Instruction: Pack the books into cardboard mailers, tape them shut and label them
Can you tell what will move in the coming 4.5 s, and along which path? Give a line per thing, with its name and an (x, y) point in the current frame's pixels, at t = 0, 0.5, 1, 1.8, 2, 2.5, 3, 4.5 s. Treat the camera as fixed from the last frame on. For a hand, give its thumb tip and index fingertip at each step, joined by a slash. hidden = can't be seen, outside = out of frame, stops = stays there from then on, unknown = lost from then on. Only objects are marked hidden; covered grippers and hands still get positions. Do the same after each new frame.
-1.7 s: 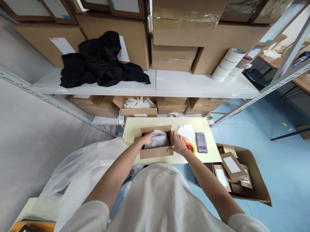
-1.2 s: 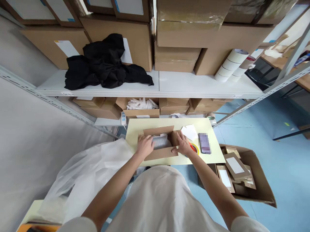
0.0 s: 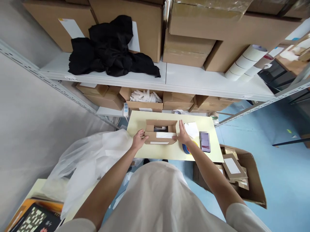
small cardboard mailer box: (161, 133) (160, 135) (162, 134) (161, 138) (160, 139) (159, 138) (159, 138) (162, 136)
blue and orange tape dispenser: (187, 148) (187, 148) (193, 140) (182, 127) (167, 132) (165, 132) (168, 133) (191, 134)
left hand: (147, 137)/(144, 130) (146, 137)/(146, 129) (159, 142)/(158, 130) (159, 147)/(158, 135) (159, 148)/(158, 135) (158, 127)/(159, 130) (141, 133)/(141, 136) (153, 146)/(154, 127)
right hand: (173, 136)/(179, 121) (174, 139)/(171, 131) (184, 145)/(186, 139) (189, 126)/(189, 135) (174, 126)/(179, 134) (173, 128)/(180, 135) (174, 130)/(182, 136) (190, 134)/(197, 139)

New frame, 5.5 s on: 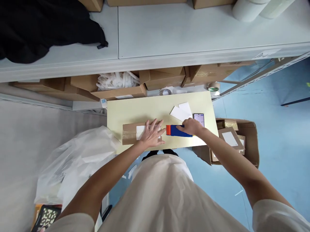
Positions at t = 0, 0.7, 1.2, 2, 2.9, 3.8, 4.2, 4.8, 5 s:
small cardboard mailer box: (141, 133) (141, 134) (141, 133) (142, 132) (139, 126) (146, 126) (146, 126) (146, 128) (144, 129)
blue and orange tape dispenser: (179, 130) (174, 129) (181, 134) (179, 138) (180, 134) (179, 128) (179, 130) (168, 142) (167, 141)
left hand: (165, 143)/(167, 130) (166, 142)/(165, 133) (136, 143)/(118, 129) (128, 127)/(130, 128) (153, 142)/(159, 120) (178, 118)/(173, 121) (169, 119)/(164, 120) (154, 125)/(152, 122) (155, 125)/(155, 121)
right hand: (175, 128)/(184, 130) (172, 128)/(178, 131) (176, 139)/(179, 138) (155, 124)/(158, 124) (173, 145)/(180, 138) (182, 134)/(180, 136) (182, 128)/(178, 135) (168, 138)/(164, 137) (167, 136)/(162, 139)

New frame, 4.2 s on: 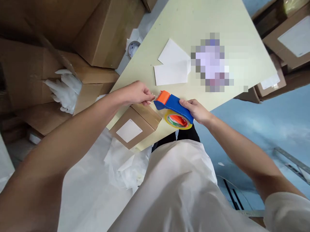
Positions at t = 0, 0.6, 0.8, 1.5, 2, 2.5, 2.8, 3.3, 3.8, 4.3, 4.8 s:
small cardboard mailer box: (135, 125) (135, 130) (134, 131) (133, 134) (129, 128) (127, 139) (129, 140) (123, 135) (113, 130) (116, 131) (122, 133)
blue and orange tape dispenser: (175, 111) (172, 130) (170, 129) (172, 134) (149, 108) (149, 115) (162, 124) (168, 137) (156, 112) (165, 132) (146, 104)
left hand: (155, 98)/(149, 103) (146, 115)/(142, 112) (148, 113)/(146, 106) (141, 133)/(144, 117) (126, 111)/(121, 98) (137, 117)/(122, 100) (139, 119)/(124, 101) (122, 113)/(99, 104) (140, 134)/(124, 109) (145, 125)/(118, 107) (139, 132)/(122, 106)
right hand: (181, 101)/(181, 113) (172, 119)/(166, 120) (169, 119)/(166, 124) (171, 123)/(166, 127) (148, 94)/(148, 101) (158, 119)/(150, 99) (173, 125)/(159, 108) (176, 140)/(171, 121) (167, 117)/(158, 98) (173, 137)/(172, 117) (156, 106)/(147, 89)

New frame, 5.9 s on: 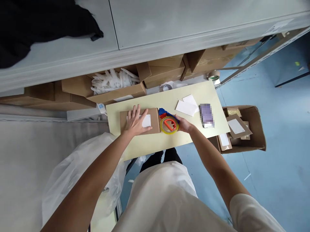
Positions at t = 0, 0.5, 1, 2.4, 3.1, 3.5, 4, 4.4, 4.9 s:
small cardboard mailer box: (140, 121) (140, 125) (140, 125) (147, 127) (150, 126) (149, 126) (156, 124) (155, 123) (152, 125)
blue and orange tape dispenser: (169, 122) (176, 126) (176, 129) (204, 94) outside stops
left hand: (151, 128)/(147, 110) (157, 128)/(154, 110) (158, 127)/(154, 109) (150, 139)/(143, 125) (144, 141)/(124, 131) (145, 145)/(135, 135) (136, 132)/(139, 132) (136, 130)/(137, 128) (143, 129)/(131, 121)
right hand: (174, 116)/(168, 117) (182, 128)/(173, 118) (182, 128)/(171, 124) (196, 119)/(204, 102) (178, 73)/(178, 45) (168, 141)/(165, 117) (170, 119)/(170, 125) (169, 118)/(171, 123) (179, 114)/(179, 112)

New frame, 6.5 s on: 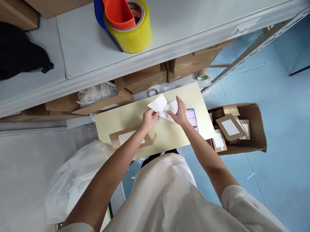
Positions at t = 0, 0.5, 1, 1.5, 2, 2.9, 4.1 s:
white shipping label: (157, 104) (142, 109) (154, 116) (147, 111) (147, 131) (91, 215) (76, 204)
left hand: (159, 113)/(160, 112) (159, 112)/(161, 106) (158, 110)/(157, 112) (148, 104)/(148, 104) (138, 139)/(140, 131) (82, 230)/(95, 218) (92, 216)/(101, 213)
right hand: (168, 110)/(175, 97) (164, 110)/(162, 111) (164, 117)/(161, 107) (167, 115)/(164, 105) (150, 128)/(156, 112) (101, 220)/(88, 219) (92, 224)/(90, 218)

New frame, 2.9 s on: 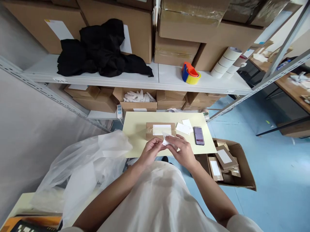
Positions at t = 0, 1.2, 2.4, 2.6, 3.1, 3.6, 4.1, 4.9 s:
white shipping label: (166, 139) (150, 136) (169, 122) (176, 129) (172, 125) (169, 119) (173, 128) (162, 130)
left hand: (163, 142)/(163, 145) (159, 145)/(160, 149) (138, 108)/(137, 109) unknown
right hand: (167, 146)/(163, 140) (161, 148)/(157, 146) (180, 124)/(178, 129) (184, 128)/(182, 133) (179, 124)/(177, 129) (178, 127)/(170, 124) (184, 124)/(182, 127) (170, 128)/(170, 130)

